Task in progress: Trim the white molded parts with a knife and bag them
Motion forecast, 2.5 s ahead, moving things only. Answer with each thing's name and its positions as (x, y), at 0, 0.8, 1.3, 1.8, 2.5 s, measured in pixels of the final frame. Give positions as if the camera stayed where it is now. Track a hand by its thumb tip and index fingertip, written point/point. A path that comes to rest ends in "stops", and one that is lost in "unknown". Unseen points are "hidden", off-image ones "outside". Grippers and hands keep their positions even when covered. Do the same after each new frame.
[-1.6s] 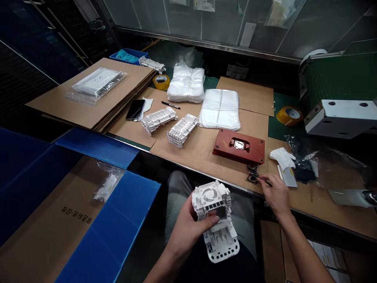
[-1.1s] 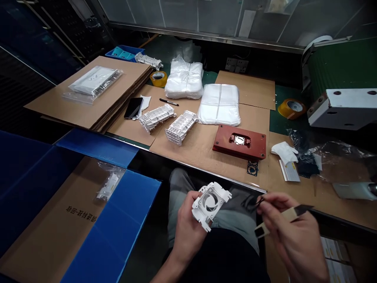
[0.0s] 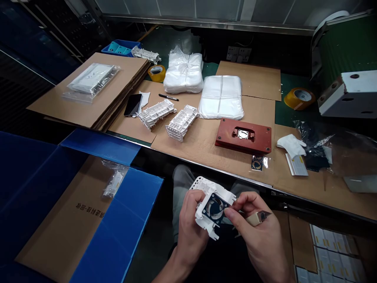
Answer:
white molded plastic housing: (211, 204) (211, 204) (211, 204) (213, 204) (206, 198)
trimming knife: (257, 219) (254, 214) (254, 213) (253, 211) (238, 234)
right hand: (226, 208)/(235, 206) (225, 207)/(234, 206) (226, 206)/(234, 203) (229, 203)/(235, 201) (218, 215)/(222, 221)

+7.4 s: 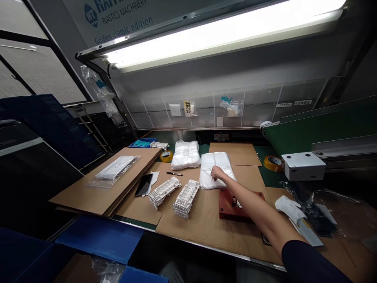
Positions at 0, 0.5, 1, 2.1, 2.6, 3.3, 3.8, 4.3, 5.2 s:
trimming knife: hidden (219, 174) (216, 247) outside outside outside outside outside outside
clear plastic bag: hidden (215, 170) (212, 224) (292, 271) (273, 262) outside outside outside outside

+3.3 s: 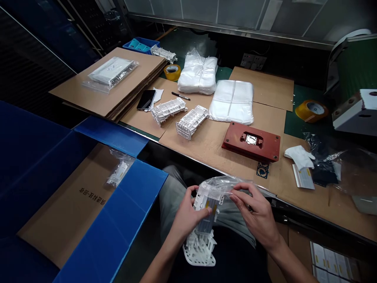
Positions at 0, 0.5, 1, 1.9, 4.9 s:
white molded plastic housing: (204, 222) (203, 224) (206, 219) (209, 211) (108, 167)
trimming knife: (250, 206) (233, 228) (227, 232) (230, 223) hidden
clear plastic bag: (230, 191) (221, 192) (214, 203) (207, 203) (108, 165)
white molded plastic housing: (192, 121) (192, 121) (192, 121) (192, 121) (184, 121)
left hand: (212, 210)/(200, 191) (199, 192)/(199, 193) (192, 200)/(196, 206) (190, 192)/(196, 199) (179, 120)/(177, 112)
right hand: (235, 199)/(227, 197) (215, 226)/(208, 227) (214, 235)/(216, 239) (213, 224)/(211, 225) unknown

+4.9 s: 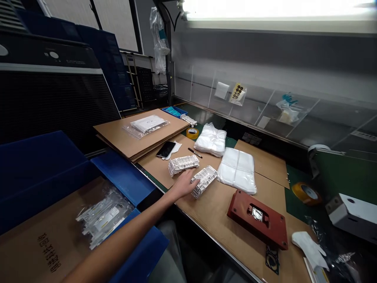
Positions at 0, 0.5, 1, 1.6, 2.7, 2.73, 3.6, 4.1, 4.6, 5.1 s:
white molded plastic housing: (204, 181) (219, 240) outside outside outside outside outside outside outside outside
left hand: (201, 180)/(199, 172) (223, 251)/(213, 222) outside outside outside outside outside outside outside outside

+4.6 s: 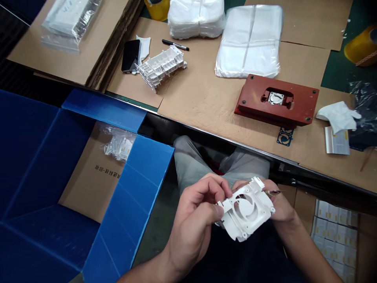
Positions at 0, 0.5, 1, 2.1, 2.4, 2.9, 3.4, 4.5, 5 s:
trimming knife: (273, 193) (269, 190) (268, 190) (270, 191) (268, 191) (284, 193) (306, 213) (299, 219) (295, 218)
white molded plastic housing: (244, 208) (242, 205) (241, 207) (243, 210) (242, 210) (243, 187) (253, 193) (247, 199) (246, 199)
left hand: (225, 214)/(222, 213) (220, 208)/(219, 207) (222, 206)/(220, 210) (221, 213)/(221, 215) (221, 212)/(219, 214) (237, 200)/(230, 169) (230, 186)/(240, 179) (227, 182)/(236, 183) (228, 183)/(236, 182)
right hand: (248, 213)/(241, 210) (248, 217)/(243, 209) (248, 216)/(240, 209) (249, 208)/(239, 208) (251, 213)/(237, 206) (244, 201)/(240, 190) (259, 204)/(249, 185) (256, 211)/(243, 191) (253, 209)/(243, 192)

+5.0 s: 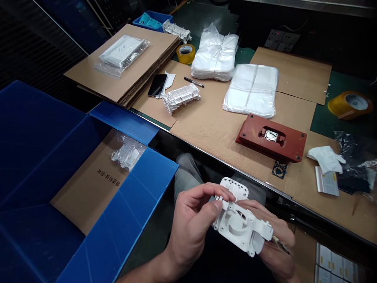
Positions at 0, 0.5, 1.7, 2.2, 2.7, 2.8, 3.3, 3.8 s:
trimming knife: (280, 245) (277, 241) (288, 237) (273, 229) (260, 222) (253, 227) (282, 222) (291, 230)
white molded plastic housing: (239, 220) (237, 220) (244, 224) (243, 223) (230, 193) (226, 198) (221, 227) (229, 243)
left hand: (226, 203)/(232, 203) (222, 204)/(231, 203) (224, 214)/(230, 195) (226, 220)/(230, 198) (246, 237)/(210, 166) (244, 231)/(208, 165) (206, 261)/(232, 186) (221, 269)/(226, 199)
right hand: (245, 233)/(238, 215) (243, 230)/(236, 214) (239, 245)/(238, 226) unknown

